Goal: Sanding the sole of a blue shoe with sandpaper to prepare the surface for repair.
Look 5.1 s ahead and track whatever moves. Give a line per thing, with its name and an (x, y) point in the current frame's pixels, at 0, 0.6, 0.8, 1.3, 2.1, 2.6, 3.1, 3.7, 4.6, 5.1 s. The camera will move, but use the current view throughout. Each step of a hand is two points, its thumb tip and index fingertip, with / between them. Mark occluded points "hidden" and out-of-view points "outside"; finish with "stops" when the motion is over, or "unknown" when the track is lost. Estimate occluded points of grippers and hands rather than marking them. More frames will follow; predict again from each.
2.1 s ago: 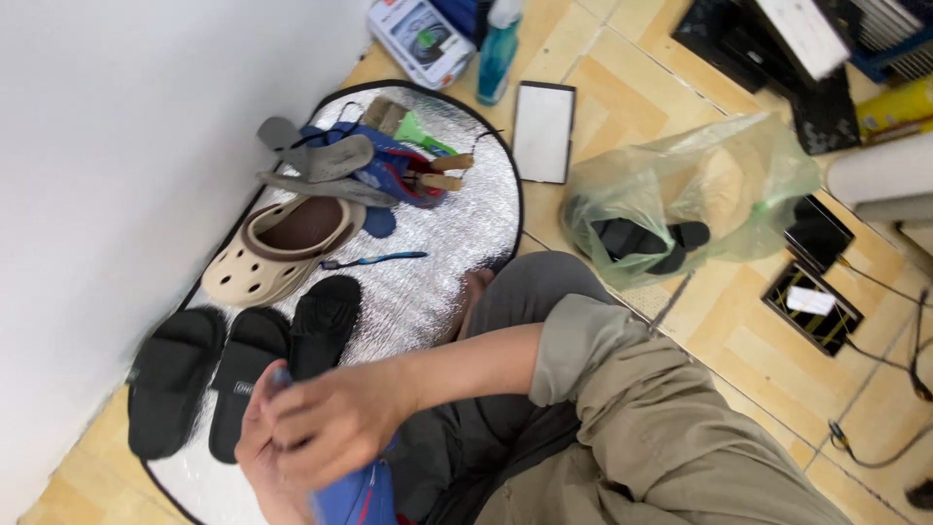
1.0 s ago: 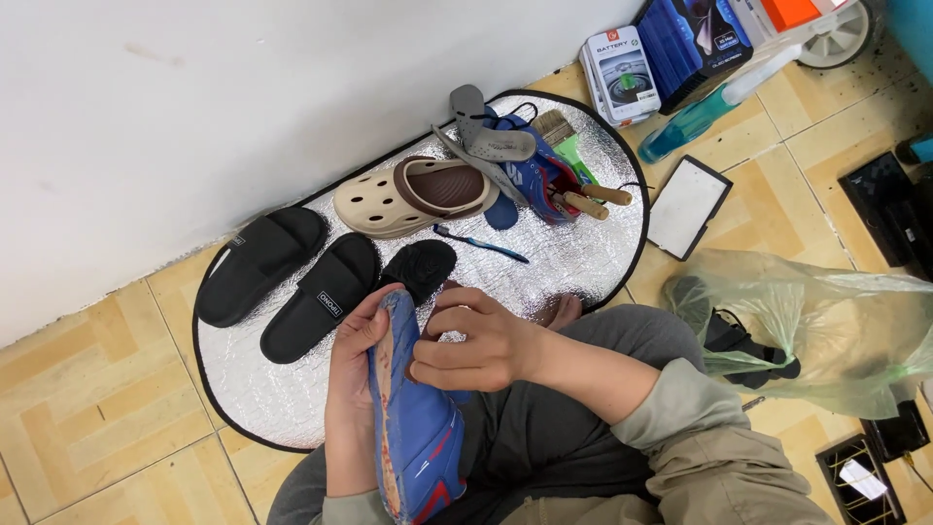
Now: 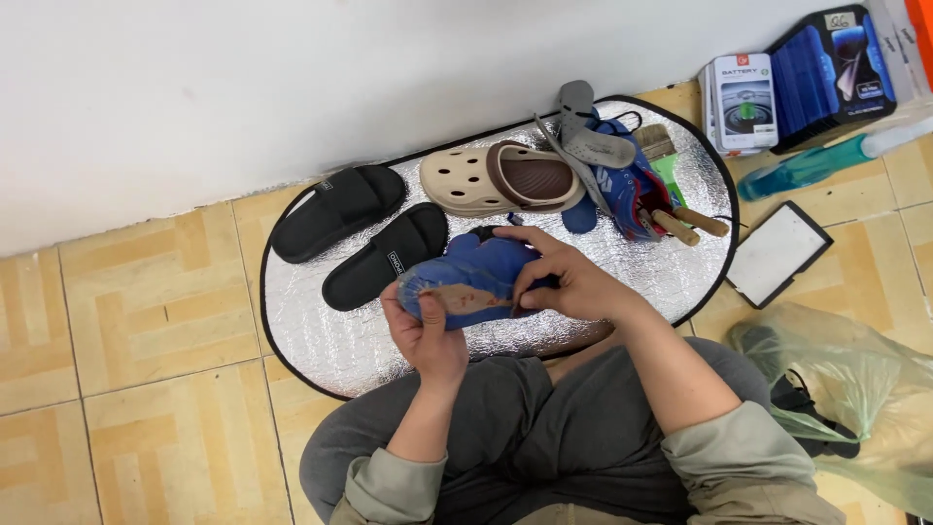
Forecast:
blue shoe with stripped sole: (469, 283) (500, 280) (516, 286) (510, 250) (508, 239) (505, 240) (508, 240) (508, 238) (499, 233) (496, 230)
reddish-brown sandpaper strip: (522, 309) (559, 304) (564, 306) (505, 279) (507, 283) (526, 267) (505, 290) (530, 262) (521, 275) (520, 275)
left hand: (421, 297)/(411, 284) (495, 303)/(463, 288) (512, 322)/(500, 279) (505, 295)/(487, 251) (495, 292)/(479, 248) (498, 291)/(480, 249) (506, 288)/(481, 248) (504, 288)/(479, 248) (494, 288)/(469, 248) (492, 289)/(470, 249)
right hand: (520, 300)/(519, 302) (547, 302)/(547, 299) (557, 306)/(557, 306) (513, 270)/(505, 277) (492, 309)/(479, 309) (512, 273)/(498, 289) (487, 321)/(473, 327) (506, 271)/(504, 288) (500, 291)/(500, 302) (501, 291)/(493, 305)

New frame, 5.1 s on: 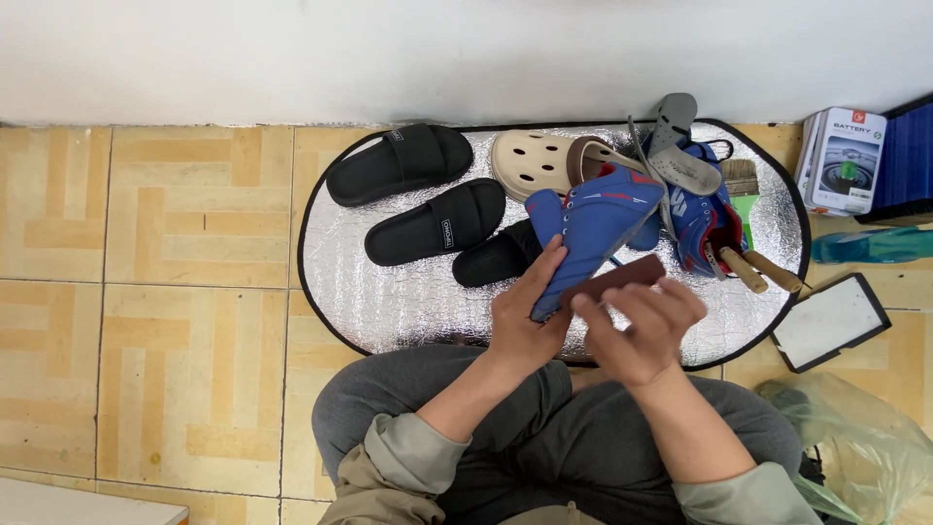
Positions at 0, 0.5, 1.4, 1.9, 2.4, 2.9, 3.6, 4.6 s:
blue shoe with stripped sole: (595, 229) (593, 227) (586, 221) (588, 224) (587, 225) (602, 232) (609, 237) (633, 245)
reddish-brown sandpaper strip: (614, 281) (615, 276) (600, 286) (595, 292) (629, 268) (597, 306) (615, 290) (655, 275)
left hand: (571, 289)/(565, 242) (569, 288)/(564, 245) (564, 285)/(556, 243) (570, 287)/(557, 242) (569, 289)/(551, 247) (581, 300)/(565, 253) (583, 300)/(561, 253) (601, 312)/(580, 261)
right hand: (591, 294)/(575, 306) (594, 284)/(579, 299) (586, 299)/(565, 311) (571, 308)/(558, 332) (608, 276)/(593, 288) (572, 327)/(553, 345) (608, 303)/(578, 324) (652, 283)/(606, 294)

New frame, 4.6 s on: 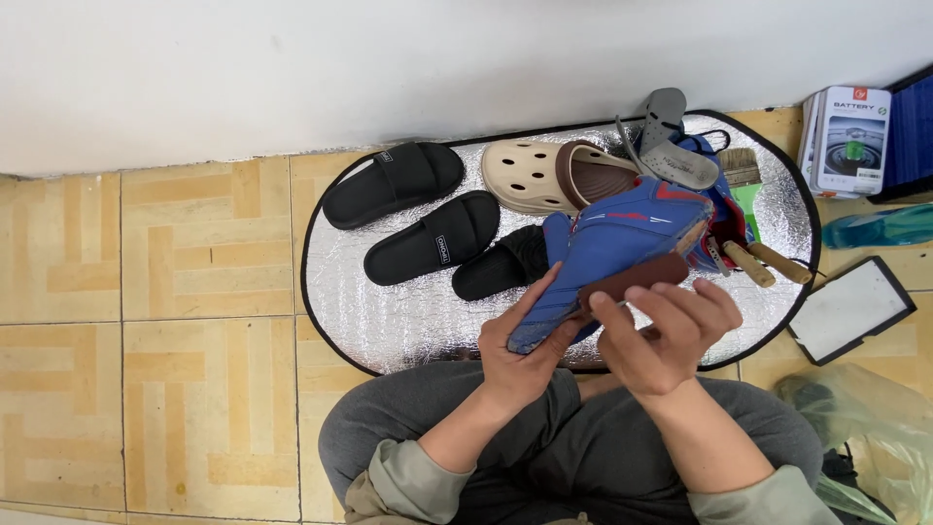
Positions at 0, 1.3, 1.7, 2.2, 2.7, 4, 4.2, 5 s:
blue shoe with stripped sole: (612, 251) (600, 254) (607, 253) (597, 261) (563, 263) (581, 254) (581, 256) (563, 268)
reddish-brown sandpaper strip: (634, 281) (610, 284) (588, 304) (606, 288) (598, 280) (611, 300) (675, 238) (706, 219)
left hand: (585, 321)/(559, 271) (579, 314)/(553, 266) (567, 333)/(553, 271) (583, 322)/(560, 272) (559, 316)/(545, 265) (565, 323)/(531, 273) (561, 322)/(524, 273) (541, 312)/(520, 266)
right hand: (631, 291)/(587, 303) (588, 327)/(568, 309) (562, 334)/(541, 331) (576, 335)/(563, 320) (581, 305)/(559, 306) (583, 325)/(574, 341) (657, 231)/(652, 244) (693, 198)/(683, 213)

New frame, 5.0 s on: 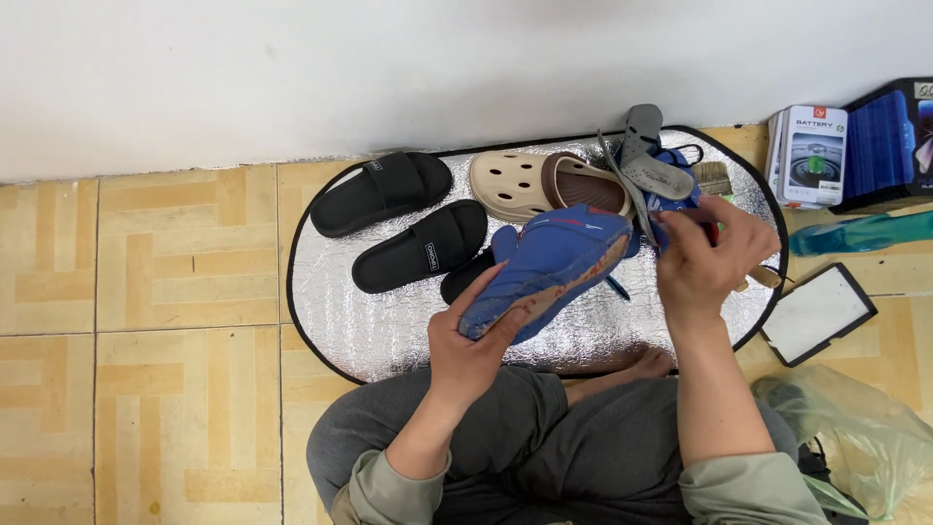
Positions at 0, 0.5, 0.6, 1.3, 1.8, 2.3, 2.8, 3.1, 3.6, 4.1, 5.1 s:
blue shoe with stripped sole: (550, 268) (486, 293) (479, 286) (518, 232) (529, 265) (535, 273) (544, 287) (548, 297) (547, 286) stops
reddish-brown sandpaper strip: (682, 222) (576, 331) (559, 340) (562, 343) (585, 238) (555, 272) (562, 295) (558, 300) (591, 265) (541, 326) (562, 307)
left hand: (529, 311)/(508, 266) (509, 326)/(443, 238) (510, 326)/(485, 276) (497, 268)/(498, 239) (500, 283)/(514, 276) (497, 273)/(511, 273) (495, 254)/(509, 292) (497, 262)/(513, 298) (496, 260)/(510, 294) (494, 255)/(504, 295) (490, 257)/(496, 297)
right hand: (670, 202)/(661, 216) (581, 303)/(579, 306) (564, 313)/(558, 313) (552, 336)/(551, 332) (559, 248)/(556, 253) (542, 304)/(523, 313) (524, 354)/(531, 339) (527, 331)/(527, 344) (557, 307)/(559, 301) (520, 363)/(517, 373) (541, 341)/(533, 348)

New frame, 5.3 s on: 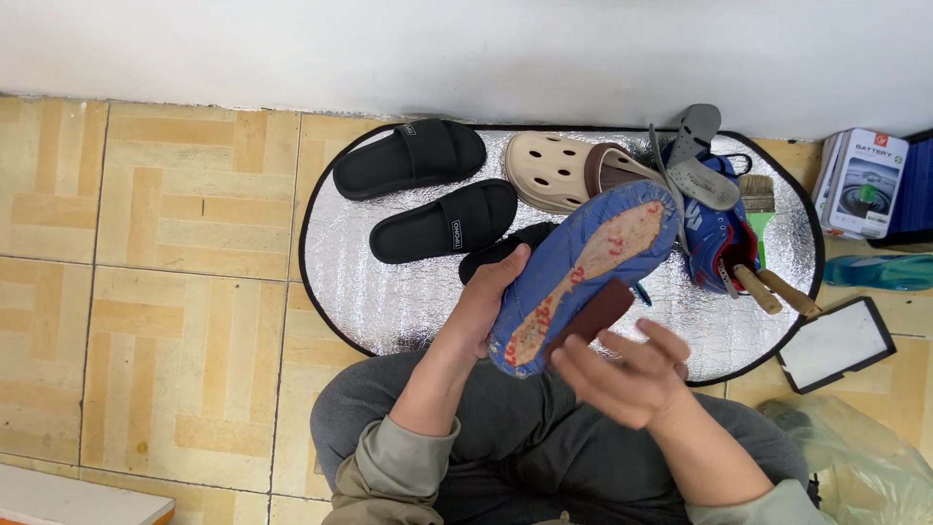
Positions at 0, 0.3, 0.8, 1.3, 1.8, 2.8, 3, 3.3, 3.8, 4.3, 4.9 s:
blue shoe with stripped sole: (583, 276) (582, 276) (584, 277) (583, 299) (594, 300) (599, 306) (587, 308) stops
reddish-brown sandpaper strip: (592, 319) (607, 317) (624, 288) (645, 258) (584, 315) (591, 317) (658, 264) (684, 250) (721, 269) (655, 286) (711, 267)
left hand: (527, 244)/(531, 282) (524, 240)/(529, 281) (522, 252)/(530, 291) (538, 266)/(552, 297) (543, 264)/(561, 292) (547, 270)/(569, 290) (542, 278)/(565, 289) (549, 278)/(571, 292) (546, 280)/(569, 292) (544, 290)/(570, 297) (539, 288)/(563, 292)
right hand: (566, 355)/(560, 364) (572, 362)/(562, 353) (593, 310)/(581, 319) (632, 286)/(595, 284) (570, 344)/(542, 359) (557, 377)/(552, 358) (615, 285)/(611, 282) (653, 268)/(630, 265) (688, 293)/(667, 290) (612, 299)/(604, 301) (674, 278)/(658, 276)

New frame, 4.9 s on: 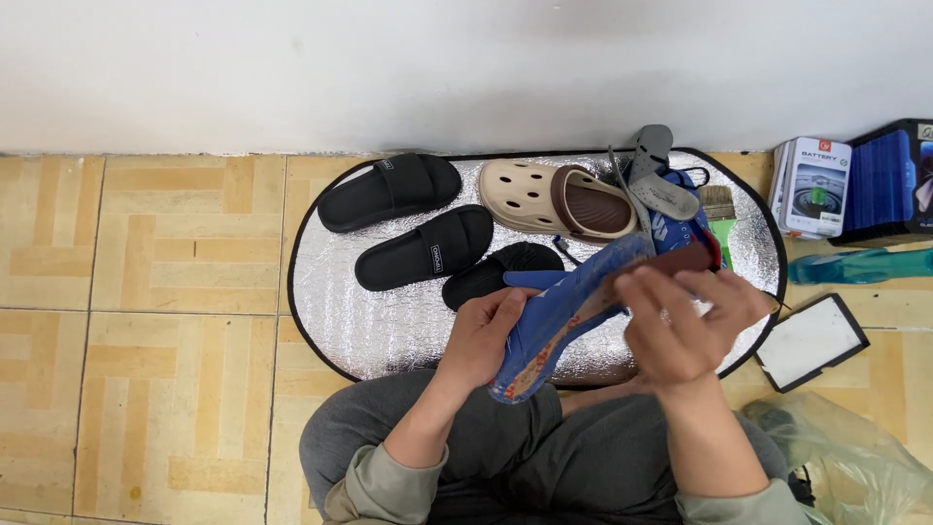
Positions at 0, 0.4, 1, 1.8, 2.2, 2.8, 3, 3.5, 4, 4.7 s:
reddish-brown sandpaper strip: (668, 267) (685, 279) (594, 332) (645, 281) (675, 278) (664, 293) (677, 281) (672, 282) (661, 288) (643, 313)
left hand: (517, 296)/(542, 299) (517, 297)/(544, 299) (587, 343)/(555, 254) (575, 357)/(566, 300) (578, 358)/(574, 313) (578, 354)/(576, 309) (576, 353)/(574, 312) (575, 352)/(573, 311) (573, 350)/(571, 313) (578, 349)/(578, 318)
right hand: (637, 279)/(622, 278) (710, 263)/(711, 249) (594, 324)/(590, 315) (611, 296)/(603, 300) (659, 299)/(636, 286) (638, 317)/(619, 317) (651, 308)/(635, 295) (649, 308)/(635, 290) (641, 319)/(622, 303) (614, 335)/(596, 335)

